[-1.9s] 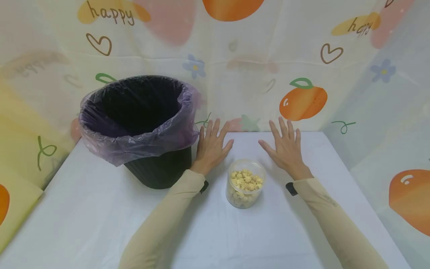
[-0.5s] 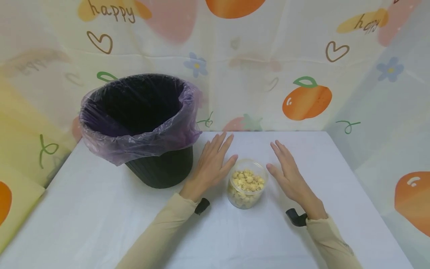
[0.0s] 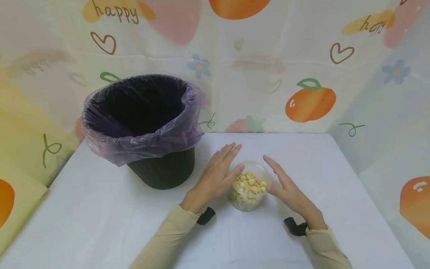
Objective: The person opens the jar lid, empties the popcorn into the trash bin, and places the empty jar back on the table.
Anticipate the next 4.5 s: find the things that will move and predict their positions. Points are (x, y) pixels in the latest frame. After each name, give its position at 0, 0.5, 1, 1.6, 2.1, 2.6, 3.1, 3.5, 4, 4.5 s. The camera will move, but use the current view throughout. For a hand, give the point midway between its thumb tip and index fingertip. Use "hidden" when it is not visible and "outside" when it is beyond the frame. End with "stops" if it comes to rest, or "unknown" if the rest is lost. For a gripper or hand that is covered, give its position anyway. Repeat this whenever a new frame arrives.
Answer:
left hand: (237, 155) (249, 171) (252, 181) (248, 178) (247, 177) (250, 172) (246, 178) (248, 178) (250, 172) (246, 177)
right hand: (259, 169) (252, 182) (245, 185) (244, 185) (244, 186) (245, 183) (243, 186) (243, 187) (246, 181) (243, 186)

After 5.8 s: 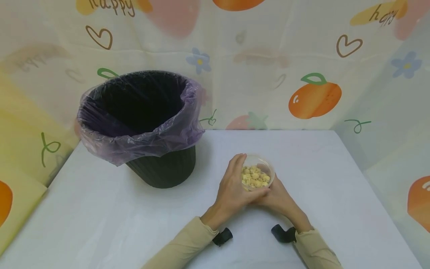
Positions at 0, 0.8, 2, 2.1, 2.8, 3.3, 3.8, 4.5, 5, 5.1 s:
clear round jar lid: (257, 172) (254, 175) (242, 160) (236, 159) (226, 165) (220, 171) stops
left hand: (253, 171) (251, 178) (236, 156) (232, 154) (226, 157) (215, 157) (211, 155) (217, 152) (222, 147) (222, 147)

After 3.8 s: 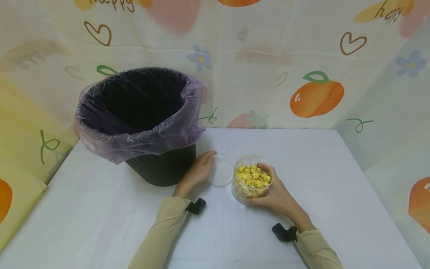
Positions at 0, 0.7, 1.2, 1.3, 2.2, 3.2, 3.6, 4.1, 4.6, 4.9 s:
left hand: (211, 154) (217, 151) (223, 146) (223, 146) (195, 125) (129, 105) (109, 104) (92, 105) unknown

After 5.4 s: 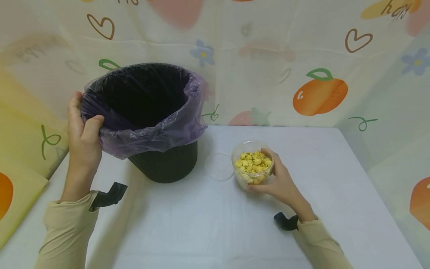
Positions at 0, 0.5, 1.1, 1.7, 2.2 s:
clear plastic jar: (253, 166) (251, 132) (236, 82) (209, 56) (187, 57)
yellow popcorn: (254, 166) (252, 135) (240, 87) (215, 64) (191, 62)
right hand: (251, 167) (250, 135) (235, 87) (213, 64) (191, 58)

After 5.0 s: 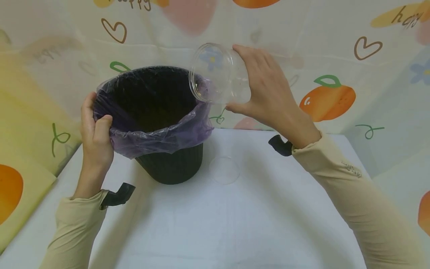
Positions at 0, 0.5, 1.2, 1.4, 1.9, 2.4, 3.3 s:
clear plastic jar: (220, 75) (241, 101) (260, 147) (262, 157) (262, 174) (264, 178) (270, 182)
left hand: (97, 103) (96, 104) (96, 104) (97, 104) (97, 105) (96, 102) (115, 103)
right hand: (226, 80) (245, 107) (260, 152) (261, 160) (261, 178) (262, 181) (279, 180)

